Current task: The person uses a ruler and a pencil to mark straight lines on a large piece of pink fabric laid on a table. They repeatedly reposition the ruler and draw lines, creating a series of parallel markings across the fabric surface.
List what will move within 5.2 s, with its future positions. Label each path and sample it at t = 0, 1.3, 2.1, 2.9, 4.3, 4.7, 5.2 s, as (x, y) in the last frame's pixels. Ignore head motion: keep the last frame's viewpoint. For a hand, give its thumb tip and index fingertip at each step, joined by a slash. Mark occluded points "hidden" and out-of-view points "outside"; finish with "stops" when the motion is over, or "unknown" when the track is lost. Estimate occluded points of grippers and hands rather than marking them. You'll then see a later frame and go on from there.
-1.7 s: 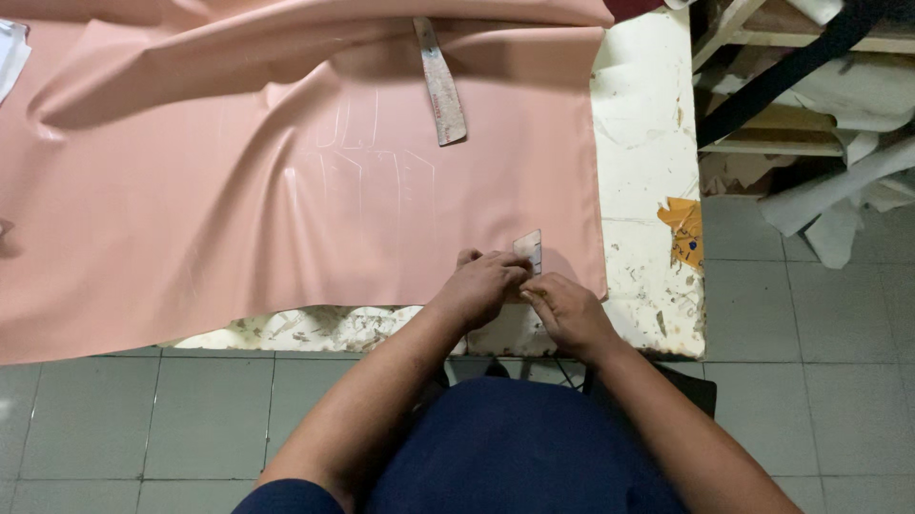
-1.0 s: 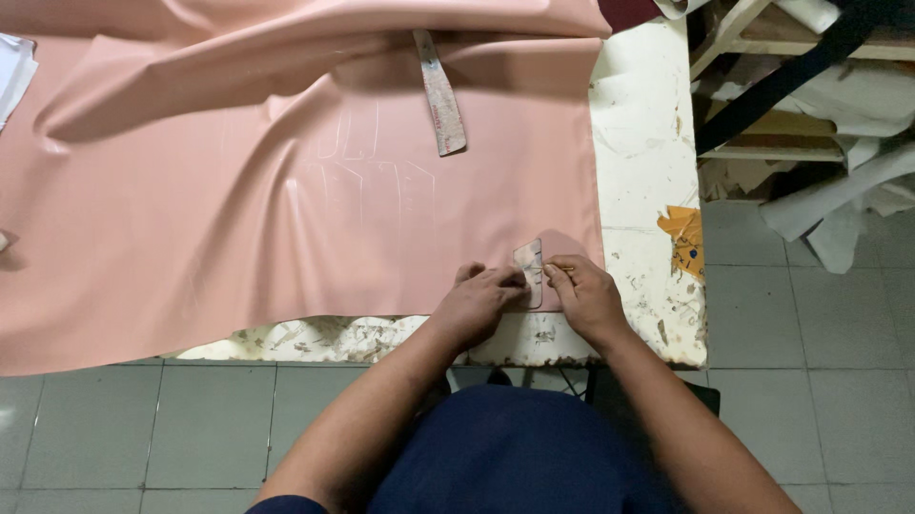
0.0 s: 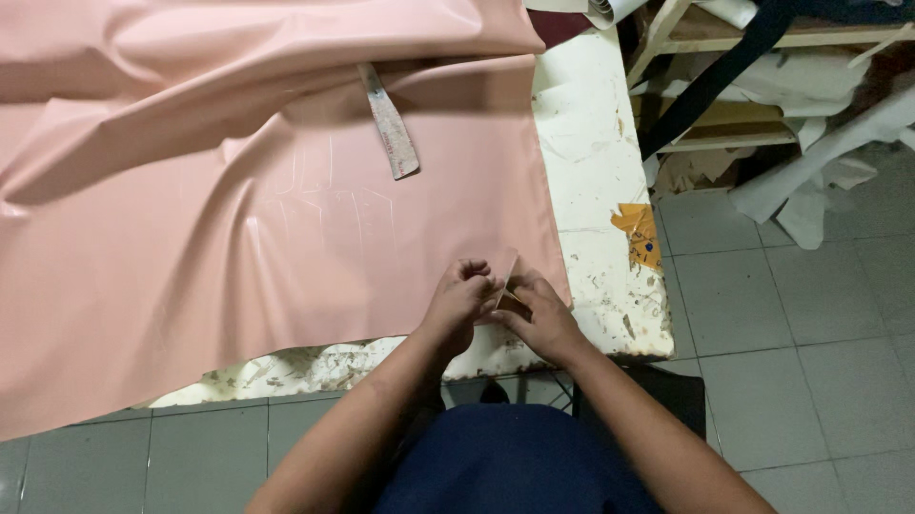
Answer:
short notched ruler template: (505, 284) (524, 283) stops
small thin marking pencil: hidden hidden hidden hidden (522, 278) (523, 268) (520, 255)
left hand: (491, 278)/(487, 266) (489, 319)/(513, 289) (491, 317)/(515, 291) (492, 321)/(513, 289) (521, 342)/(520, 323) (524, 340)/(525, 317) (524, 333)/(527, 316)
right hand: (499, 313)/(505, 289) (543, 306)/(539, 284) (539, 310)/(540, 285) (538, 308)/(541, 284) (526, 280)/(527, 276) (525, 271)/(529, 266) (524, 257)/(525, 252)

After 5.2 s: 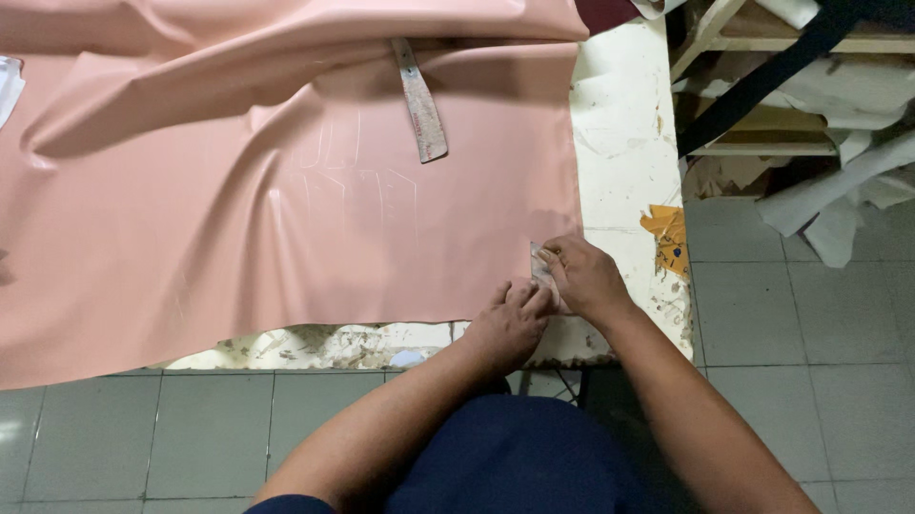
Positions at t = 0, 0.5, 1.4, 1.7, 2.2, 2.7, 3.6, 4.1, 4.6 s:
short notched ruler template: (543, 276) (543, 270) (545, 276) (545, 276) (545, 275) (546, 276) (571, 275) (622, 270) (625, 238)
small thin marking pencil: (542, 250) (544, 237) (573, 304) (559, 310) (579, 284) (560, 270) hidden hidden hidden
left hand: (539, 329)/(542, 313) (531, 326)/(538, 312) (517, 307)/(542, 306) (517, 306)/(544, 306) (516, 306)/(542, 304) (517, 312)/(540, 307) (445, 306)/(431, 270) (449, 311)/(434, 276) (444, 304)/(433, 277)
right hand: (546, 253)/(547, 247) (543, 237)/(544, 234) (575, 306)/(575, 302) (557, 317)/(558, 310) (573, 289)/(574, 286) (561, 275)/(561, 268) (564, 307)/(598, 272) (629, 286)/(629, 289) (638, 254)/(648, 245)

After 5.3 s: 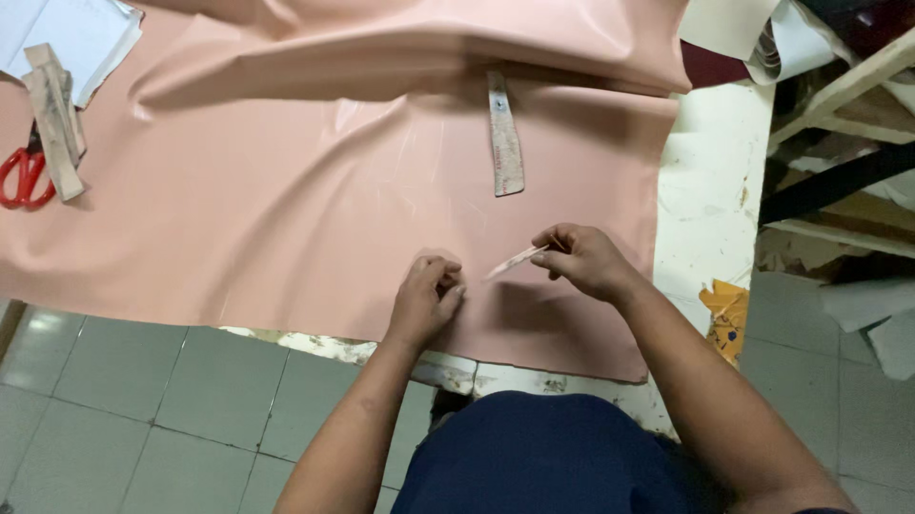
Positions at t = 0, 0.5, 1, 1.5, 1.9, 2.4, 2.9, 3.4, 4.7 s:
left hand: (459, 289)/(456, 269) (486, 280)/(490, 254) (475, 268)/(492, 257) (476, 272)/(491, 260) (476, 272)/(490, 261) (487, 283)/(490, 262) (488, 282)/(489, 262) (476, 272)/(490, 261) (486, 284)/(489, 263)
right hand: (537, 258)/(538, 247) (526, 252)/(535, 224) (520, 281)/(523, 237) (520, 279)/(528, 226) (520, 281)/(524, 229) (518, 281)/(522, 229) (521, 281)/(526, 236) stops

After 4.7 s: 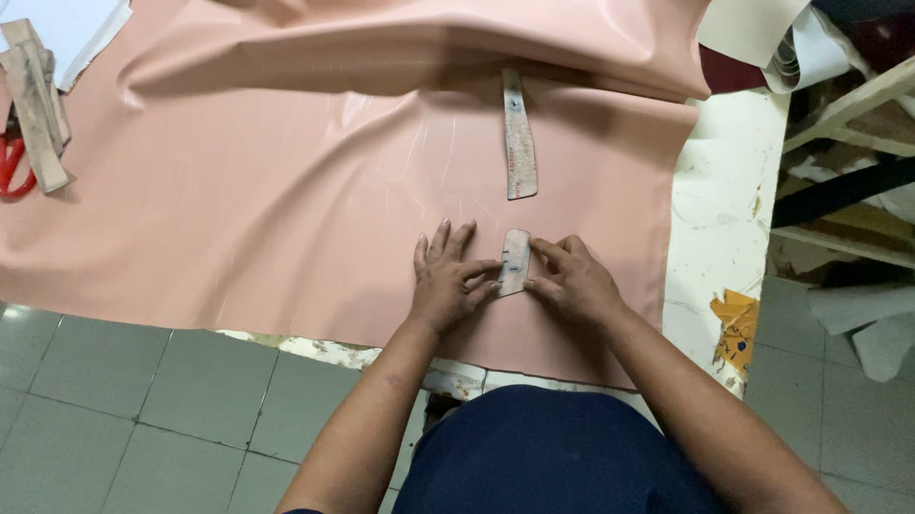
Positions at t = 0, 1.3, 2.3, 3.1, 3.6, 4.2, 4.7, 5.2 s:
small thin marking pencil: hidden (526, 233) (505, 255) (508, 235) (525, 217) (539, 279) (515, 293) (534, 268)
left hand: (495, 288)/(499, 267) (512, 321)/(516, 288) (516, 320)/(506, 282) (514, 312)/(518, 282) (502, 291)/(517, 288) (499, 287)/(502, 286) (498, 292)/(501, 284) (496, 295)/(499, 283)
right hand: (528, 285)/(533, 241) (534, 244)/(528, 242) (504, 261)/(508, 258) (506, 234)/(512, 233) (523, 220)/(528, 217) (538, 283)/(542, 279) (518, 299)/(517, 295) (536, 270)/(538, 265)

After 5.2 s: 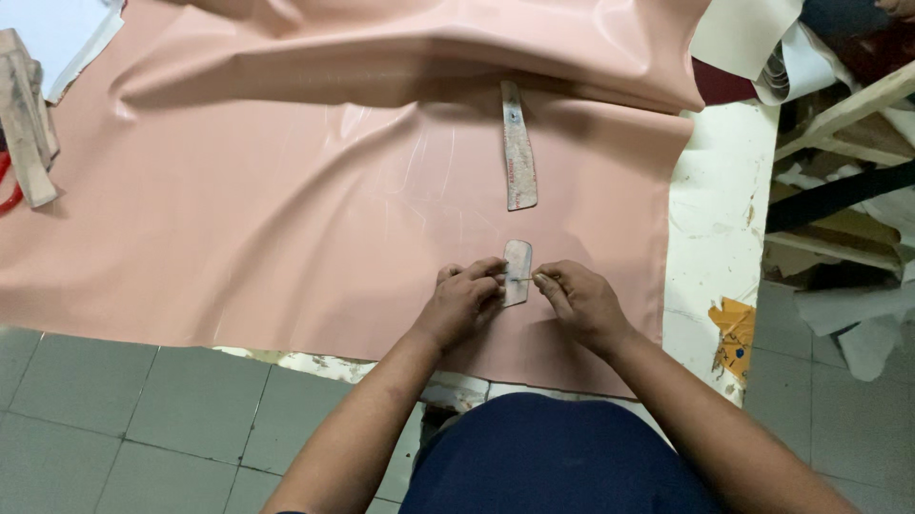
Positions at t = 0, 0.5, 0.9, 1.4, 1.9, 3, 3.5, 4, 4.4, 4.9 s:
short notched ruler template: (516, 273) (516, 270) (539, 275) (549, 278) stops
small thin marking pencil: (536, 277) (537, 280) hidden hidden hidden hidden (559, 247) (533, 277) (547, 244) (557, 240)
left hand: (498, 305)/(501, 292) (504, 298)/(510, 283) (526, 279)/(532, 269) (504, 298)/(513, 288) (511, 302)/(529, 288) (526, 299)/(532, 277) (546, 328)/(541, 296) (541, 334)/(544, 302) (544, 337)/(548, 313) (544, 329)/(547, 310)
right hand: (538, 280)/(540, 274) (546, 284)/(536, 281) (543, 288)/(537, 279) (554, 290)/(566, 287) (561, 299)/(566, 271) (560, 300)/(565, 271) (564, 258)/(561, 255) (533, 282)/(537, 282) (549, 247)/(550, 244) (556, 246)/(559, 241)

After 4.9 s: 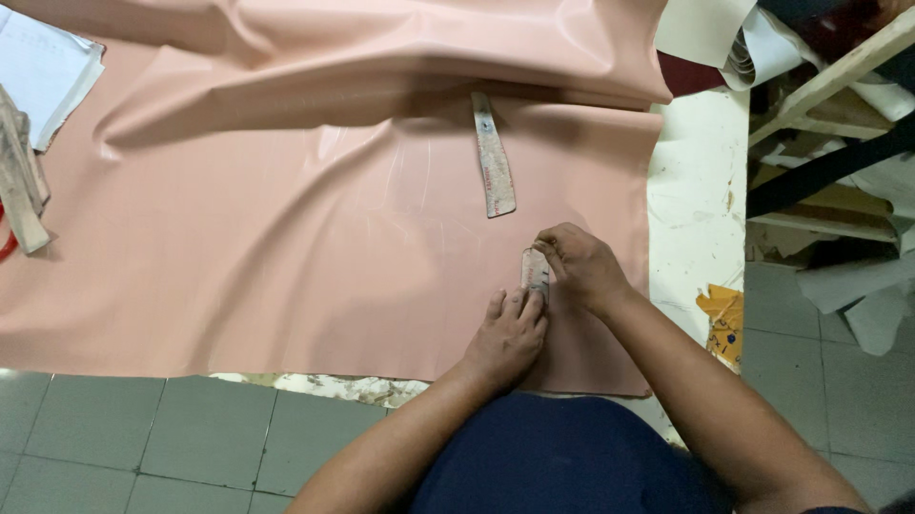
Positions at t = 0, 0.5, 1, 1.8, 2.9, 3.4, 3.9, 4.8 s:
short notched ruler template: (535, 278) (534, 280) (534, 281) (534, 282) (534, 281) (532, 280) (550, 278) (564, 281)
small thin marking pencil: (540, 243) (557, 270) (556, 284) (560, 320) (548, 289) hidden hidden hidden
left hand: (535, 332)/(537, 312) (535, 330)/(540, 307) (522, 325)/(538, 310) (516, 304)/(532, 304) (519, 300)/(515, 276) (511, 280)/(504, 270) (538, 289)/(542, 270) (530, 307)/(546, 296)
right hand: (539, 248)/(543, 243) (555, 274)/(557, 269) (558, 290)/(558, 284) (563, 326)/(563, 321) (548, 294)/(546, 289) (551, 296)/(545, 284) (567, 289)/(565, 286) (581, 301)/(578, 281)

